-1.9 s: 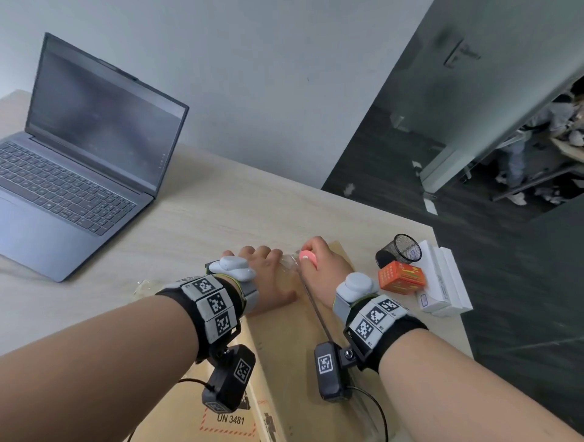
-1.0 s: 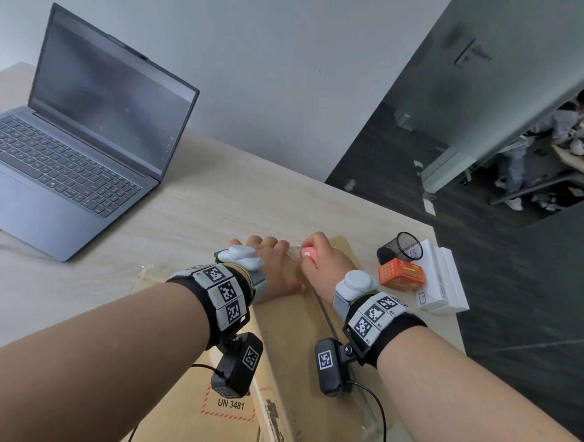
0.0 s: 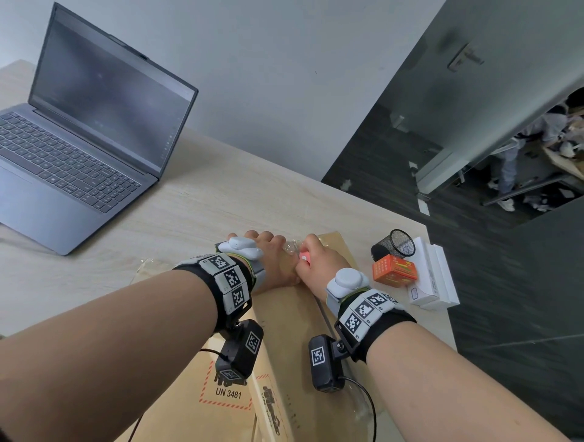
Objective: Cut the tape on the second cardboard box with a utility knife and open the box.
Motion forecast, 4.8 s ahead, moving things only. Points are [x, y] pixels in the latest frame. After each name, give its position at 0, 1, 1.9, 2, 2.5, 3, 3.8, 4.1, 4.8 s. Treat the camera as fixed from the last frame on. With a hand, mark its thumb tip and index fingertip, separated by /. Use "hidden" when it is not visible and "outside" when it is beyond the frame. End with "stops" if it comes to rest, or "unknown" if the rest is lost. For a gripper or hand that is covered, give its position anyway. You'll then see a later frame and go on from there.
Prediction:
brown cardboard box: [306, 335] [309, 337] [314, 330] [315, 332] [323, 332] [329, 344] [354, 361] [356, 361] [360, 363]
small pink utility knife: [305, 258] [327, 313] [353, 371] [358, 381] [374, 413] outside [394, 441] [384, 438] outside
left hand: [301, 272]/[281, 248] [298, 278]/[279, 242] [296, 275]/[283, 232] [297, 276]/[285, 233] [348, 355]/[351, 328] [344, 362]/[350, 334] outside/[363, 400] outside/[362, 406] [360, 430]/[368, 408]
right hand: [301, 259]/[302, 250] [325, 316]/[322, 307] [352, 375]/[349, 364] [356, 386]/[352, 374] [360, 398]/[365, 391] outside/[382, 439] [394, 439]/[391, 434] [385, 437]/[385, 435] outside/[367, 441]

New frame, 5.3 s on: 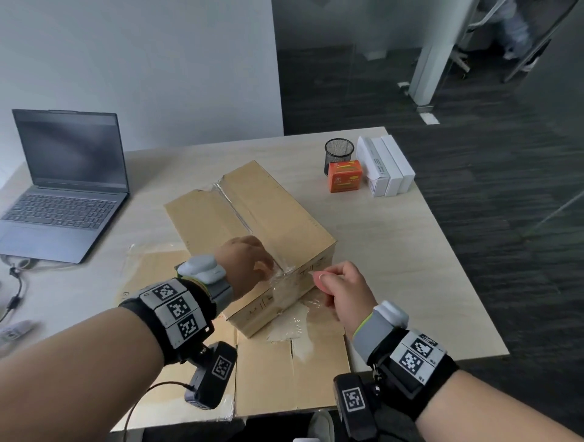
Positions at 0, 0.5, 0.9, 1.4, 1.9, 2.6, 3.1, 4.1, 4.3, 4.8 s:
brown cardboard box: [254, 235] [251, 236] [249, 239] [249, 238] [250, 239] [253, 244] [244, 239] [250, 274] stops
small pink utility knife: [319, 279] [313, 276] [309, 277] [299, 279] [294, 285] [293, 267] [307, 274] [229, 242] [210, 242] [185, 239]
left hand: [268, 269]/[273, 269] [271, 274]/[279, 262] [268, 276]/[277, 262] [268, 274]/[277, 262] [263, 270]/[269, 262] [213, 243]/[188, 228] [210, 222]/[181, 210] [211, 249]/[214, 253] [198, 237]/[217, 245] [189, 243]/[198, 240]
right hand: [319, 277]/[323, 278] [312, 273]/[317, 274] [308, 274]/[314, 276] [301, 277]/[304, 278] [292, 283]/[299, 282] [294, 267]/[297, 264] [304, 272]/[302, 278] [228, 238]/[231, 236] [209, 237]/[216, 237] [230, 251]/[223, 245]

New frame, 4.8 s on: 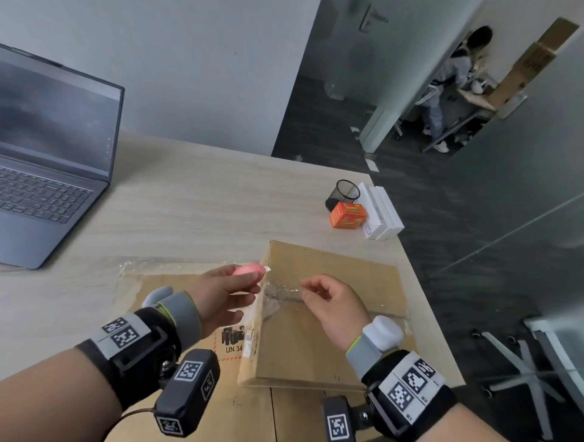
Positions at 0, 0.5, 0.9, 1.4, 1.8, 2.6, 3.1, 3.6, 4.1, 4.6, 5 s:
small pink utility knife: [250, 272] [244, 271] [251, 276] [259, 280] [254, 283] [251, 287] [250, 287] [250, 297] [236, 277] [244, 274] [245, 276]
left hand: [259, 278]/[261, 274] [253, 275]/[246, 272] [260, 283]/[254, 279] [268, 284]/[263, 279] [263, 290]/[257, 285] [259, 296]/[251, 289] [259, 295]/[255, 291] [261, 306]/[253, 298] [242, 284]/[245, 282] [250, 279]/[250, 277] [253, 279]/[250, 277]
right hand: [303, 291]/[299, 285] [273, 340]/[291, 299] [276, 340]/[301, 304] [276, 334]/[294, 316] [276, 334]/[294, 315] [276, 335]/[301, 320] [276, 334]/[301, 320] [277, 334]/[299, 318] [294, 295]/[289, 263] [292, 303]/[287, 251] [295, 302]/[287, 252]

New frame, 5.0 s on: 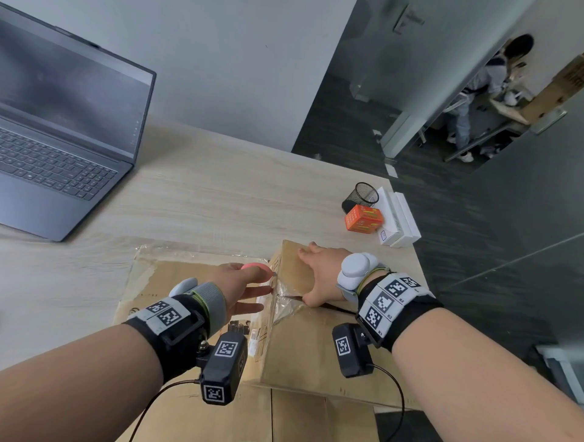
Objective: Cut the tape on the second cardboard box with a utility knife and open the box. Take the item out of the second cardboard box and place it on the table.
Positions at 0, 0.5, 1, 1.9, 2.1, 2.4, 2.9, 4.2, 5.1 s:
brown cardboard box: [334, 320] [334, 319] [334, 320] [332, 322] [339, 328] [356, 342] [412, 394] [363, 371] [352, 359]
small pink utility knife: [258, 270] [264, 280] [258, 287] hidden hidden hidden hidden hidden hidden
left hand: [266, 274]/[262, 271] [274, 283]/[271, 281] [270, 296]/[265, 289] [263, 283]/[264, 277] [317, 311]/[314, 289] [352, 320]/[336, 307] [394, 352]/[362, 369] outside/[274, 347] [305, 348]/[276, 290]
right hand: [306, 301]/[301, 250] [306, 299]/[301, 247] [308, 298]/[302, 251] [311, 286]/[313, 263] [343, 289]/[339, 281] [391, 302]/[384, 301] [469, 357]/[455, 356] outside/[410, 360] [383, 347]/[377, 333]

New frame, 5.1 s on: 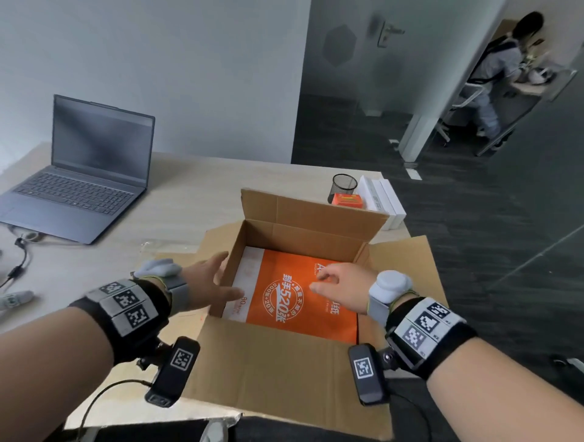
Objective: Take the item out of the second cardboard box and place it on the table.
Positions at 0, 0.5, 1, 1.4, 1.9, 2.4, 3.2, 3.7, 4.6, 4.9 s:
brown cardboard box: [297, 305] [292, 290] [287, 292] [289, 284] [292, 279] [292, 278] [290, 279] [292, 285] [297, 268] [302, 276]
orange and white pack of A4 paper: [292, 296] [292, 296] [292, 296] [292, 296] [286, 296] [284, 295] [281, 300] [284, 298] [301, 235] [300, 256]
left hand: [245, 290]/[226, 251] [234, 255]/[231, 243] [239, 251]/[240, 246] [238, 252]/[238, 241] [239, 252]/[238, 239] [240, 252]/[239, 243] [237, 252]/[237, 243] [239, 252]/[241, 243] [242, 214]/[234, 223] [244, 262]/[243, 239]
right hand: [310, 283]/[316, 279] [296, 242]/[304, 212] [291, 232]/[303, 235] [279, 249]/[283, 247] [273, 259]/[282, 265] [259, 259]/[280, 258] [254, 263]/[275, 264] [275, 276]/[280, 265] [301, 232]/[308, 219] [305, 241]/[310, 231]

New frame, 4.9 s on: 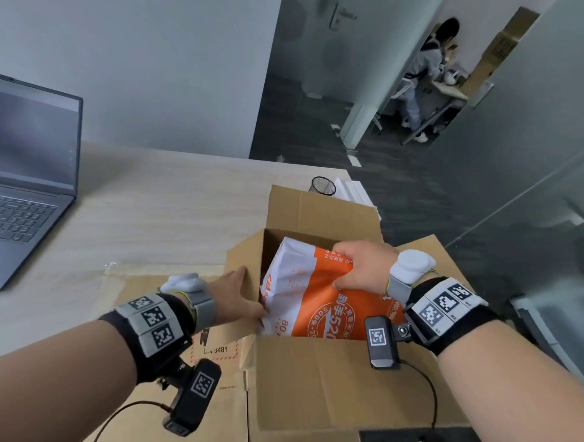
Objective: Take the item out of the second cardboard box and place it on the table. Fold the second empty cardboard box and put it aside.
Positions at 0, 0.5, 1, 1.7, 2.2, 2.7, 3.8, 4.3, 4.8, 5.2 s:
brown cardboard box: [328, 319] [336, 332] [342, 345] [342, 345] [328, 281] [329, 285] [342, 297] [357, 305] [497, 307] [407, 329]
orange and white pack of A4 paper: [330, 301] [355, 283] [327, 227] [224, 209] [185, 186] [195, 207] [197, 214] stops
left hand: [265, 313]/[243, 271] [270, 309]/[256, 274] [303, 230]/[285, 206] [191, 198]/[193, 195] [183, 190]/[190, 199] [203, 233]/[202, 241] [185, 217]/[193, 217] [253, 271]/[262, 275] [457, 317]/[379, 247] [447, 335]/[425, 280]
right hand: [334, 282]/[336, 269] [371, 265]/[377, 253] [357, 199]/[361, 185] [309, 199]/[305, 209] [279, 247]/[285, 247] [272, 256]/[282, 264] [295, 275]/[293, 276] [300, 352]/[315, 353] [544, 267]/[553, 270] [437, 350]/[418, 344]

